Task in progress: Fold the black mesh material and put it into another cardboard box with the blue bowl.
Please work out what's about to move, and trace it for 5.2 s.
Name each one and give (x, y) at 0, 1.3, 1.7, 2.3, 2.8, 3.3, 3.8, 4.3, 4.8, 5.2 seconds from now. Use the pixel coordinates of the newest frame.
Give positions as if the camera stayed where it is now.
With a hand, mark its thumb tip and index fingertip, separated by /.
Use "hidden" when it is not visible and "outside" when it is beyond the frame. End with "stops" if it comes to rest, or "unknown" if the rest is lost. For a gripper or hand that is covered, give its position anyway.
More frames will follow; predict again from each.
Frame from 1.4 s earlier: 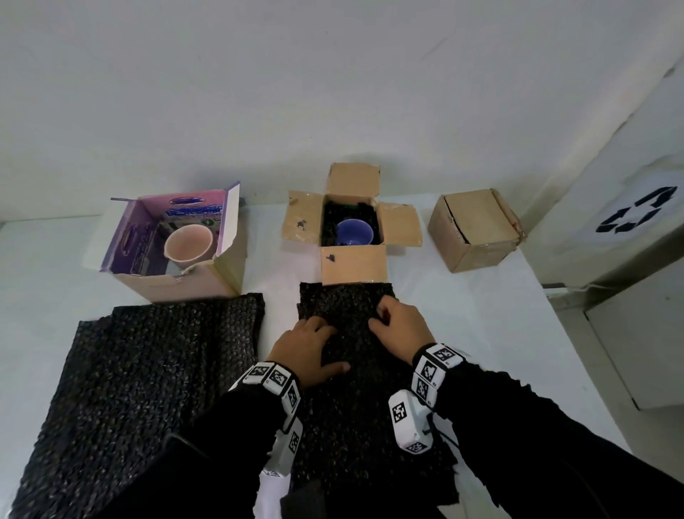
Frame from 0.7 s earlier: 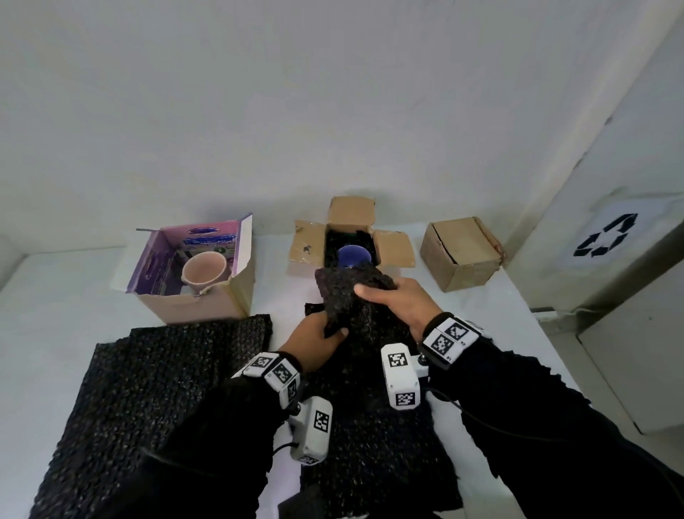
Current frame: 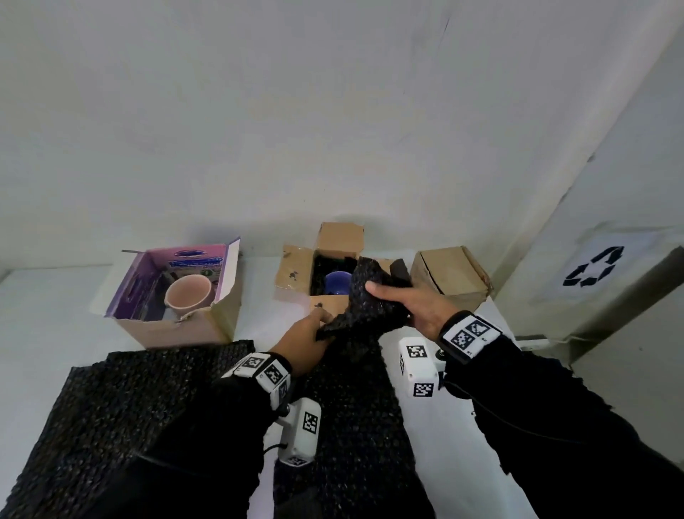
small black mesh piece: (369, 303) (351, 272) (356, 278) (360, 288) (357, 292) (358, 293) (357, 293) (354, 295) stops
left hand: (333, 333)/(331, 327) (338, 288)/(339, 278) (366, 309)/(358, 294) (348, 305)/(351, 298) (349, 307)/(349, 292) (351, 304)/(352, 294) (353, 306)/(351, 296) (358, 306)/(353, 290) (349, 288)/(351, 285) (344, 290)/(346, 280)
right hand: (365, 290)/(367, 286) (367, 251)/(362, 260) (362, 262)/(352, 267) (361, 277)/(361, 269) (363, 275)/(361, 285) (367, 269)/(361, 281) (363, 264)/(366, 266) (356, 268)/(348, 263) (359, 285)/(355, 281) (356, 285)/(365, 284)

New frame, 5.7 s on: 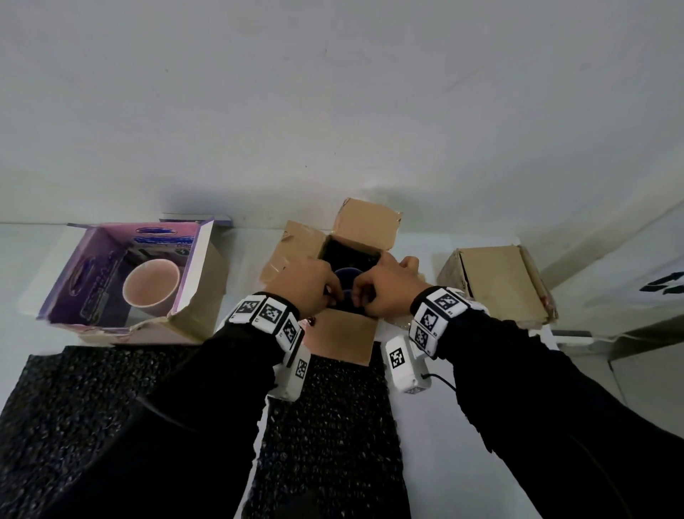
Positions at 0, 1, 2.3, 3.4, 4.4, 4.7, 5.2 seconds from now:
left hand: (332, 298)/(342, 296) (333, 304)/(325, 292) (333, 282)/(330, 268) (346, 309)/(331, 302) (333, 294)/(331, 290) (333, 291)/(314, 294) (326, 289)/(329, 275)
right hand: (363, 304)/(357, 304) (351, 304)/(366, 299) (372, 277)/(375, 260) (350, 331)/(348, 304) (360, 288)/(363, 282) (369, 285)/(370, 269) (379, 278)/(368, 264)

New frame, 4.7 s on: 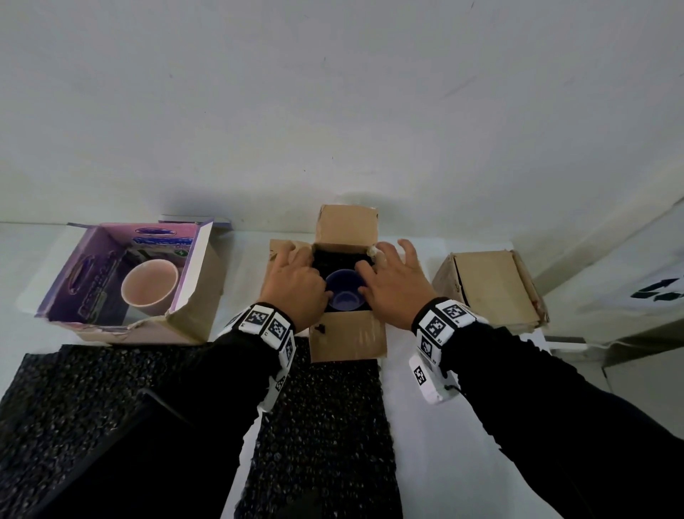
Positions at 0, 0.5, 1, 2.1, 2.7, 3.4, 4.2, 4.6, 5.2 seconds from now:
large black mesh sheet: (324, 433) (324, 433) (324, 433) (316, 512) (325, 355) (324, 256) (335, 296) (335, 290) (340, 289)
small brown cardboard box with blue bowl: (345, 291) (346, 289) (343, 300) (336, 392) stops
left hand: (329, 293)/(310, 295) (323, 291)/(325, 277) (324, 291)/(319, 280) (300, 452)/(295, 400) (297, 322)/(285, 272) (307, 309)/(307, 297) (338, 367)/(318, 349) (307, 336)/(318, 321) (330, 375)/(310, 363)
right hand: (365, 287)/(366, 272) (374, 280)/(364, 267) (372, 283)/(367, 279) (362, 437)/(358, 409) (365, 294)/(361, 271) (381, 299)/(382, 281) (363, 364)/(369, 349) (383, 335)/(372, 329) (360, 381)/(373, 357)

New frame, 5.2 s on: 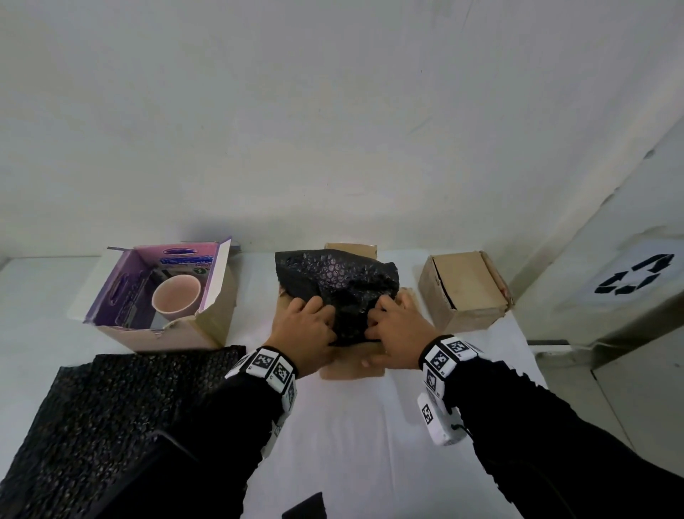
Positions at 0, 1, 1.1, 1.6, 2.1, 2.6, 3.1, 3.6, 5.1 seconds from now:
left hand: (336, 357)/(318, 350) (334, 349)/(327, 327) (329, 351)/(317, 336) (296, 345)/(304, 345) (290, 341)/(302, 348) (302, 280)/(271, 260) (310, 263)/(298, 235) (296, 256)/(279, 227) (325, 311)/(322, 305)
right hand: (362, 359)/(372, 343) (366, 343)/(345, 327) (369, 341)/(342, 328) (342, 346)/(334, 332) (337, 343)/(335, 334) (381, 252)/(397, 252) (371, 253)/(375, 233) (367, 253)/(373, 234) (346, 300)/(347, 304)

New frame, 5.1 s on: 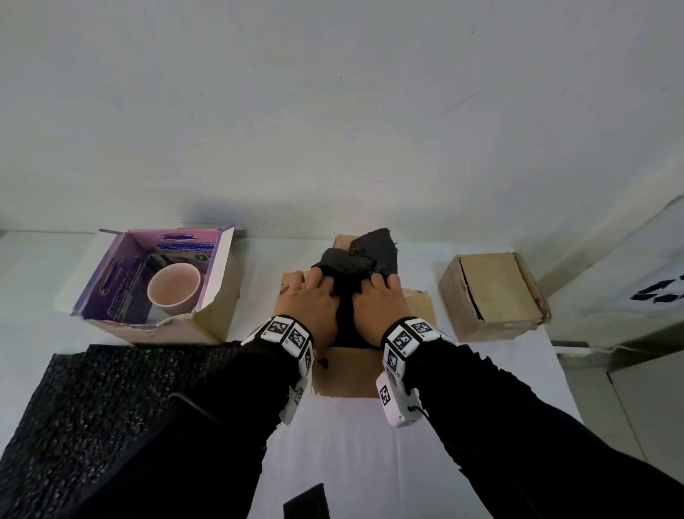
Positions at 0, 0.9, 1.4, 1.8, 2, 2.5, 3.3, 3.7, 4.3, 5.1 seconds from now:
large black mesh sheet: (355, 274) (351, 307) (349, 312) stops
small brown cardboard box with blue bowl: (351, 334) (351, 334) (351, 334) (351, 334) (351, 334) (351, 334) (347, 324) (346, 318) (347, 316) (353, 318)
left hand: (336, 313)/(332, 304) (324, 300)/(326, 303) (325, 293)/(325, 298) (330, 302)/(322, 305) (333, 311)/(324, 312) (339, 311)/(322, 319) (328, 367)/(320, 343) (316, 369)/(314, 347) (315, 358)/(321, 344) (308, 342)/(326, 338)
right hand: (359, 301)/(359, 304) (372, 297)/(368, 298) (354, 302)/(361, 274) (367, 297)/(364, 287) (369, 302)/(368, 296) (365, 312)/(376, 304) (327, 355)/(341, 350) (345, 351)/(339, 329) (351, 355)/(348, 351) (354, 358)/(374, 340)

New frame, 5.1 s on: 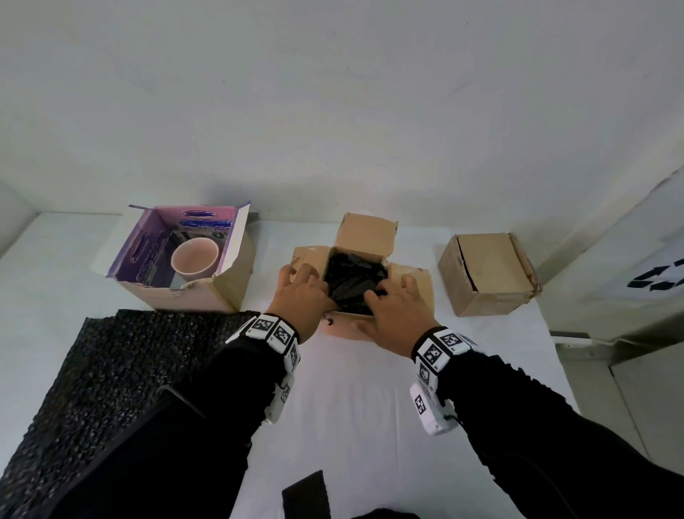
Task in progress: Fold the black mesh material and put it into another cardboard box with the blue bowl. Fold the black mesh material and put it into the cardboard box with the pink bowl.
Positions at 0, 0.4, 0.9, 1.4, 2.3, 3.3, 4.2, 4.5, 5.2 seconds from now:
large black mesh sheet: (353, 281) (345, 280) (345, 282) (352, 296) hidden hidden hidden hidden hidden
small brown cardboard box with blue bowl: (357, 287) (355, 288) (356, 287) (358, 303) (357, 311) (361, 292) (359, 300) (363, 300) (389, 276)
left hand: (316, 308)/(332, 305) (325, 311)/(332, 298) (331, 316)/(334, 308) (333, 333)/(335, 323) (307, 346)/(341, 317) (330, 301)/(328, 300) (330, 301)/(327, 305) (335, 298)/(336, 306) (350, 287)/(349, 294)
right hand: (357, 321)/(376, 308) (368, 275)/(360, 265) (376, 285)/(365, 271) (379, 290)/(385, 293) (383, 318)/(368, 307) (368, 237)/(371, 244) (359, 333)/(357, 320) (359, 330)/(348, 301) (393, 302)/(397, 293)

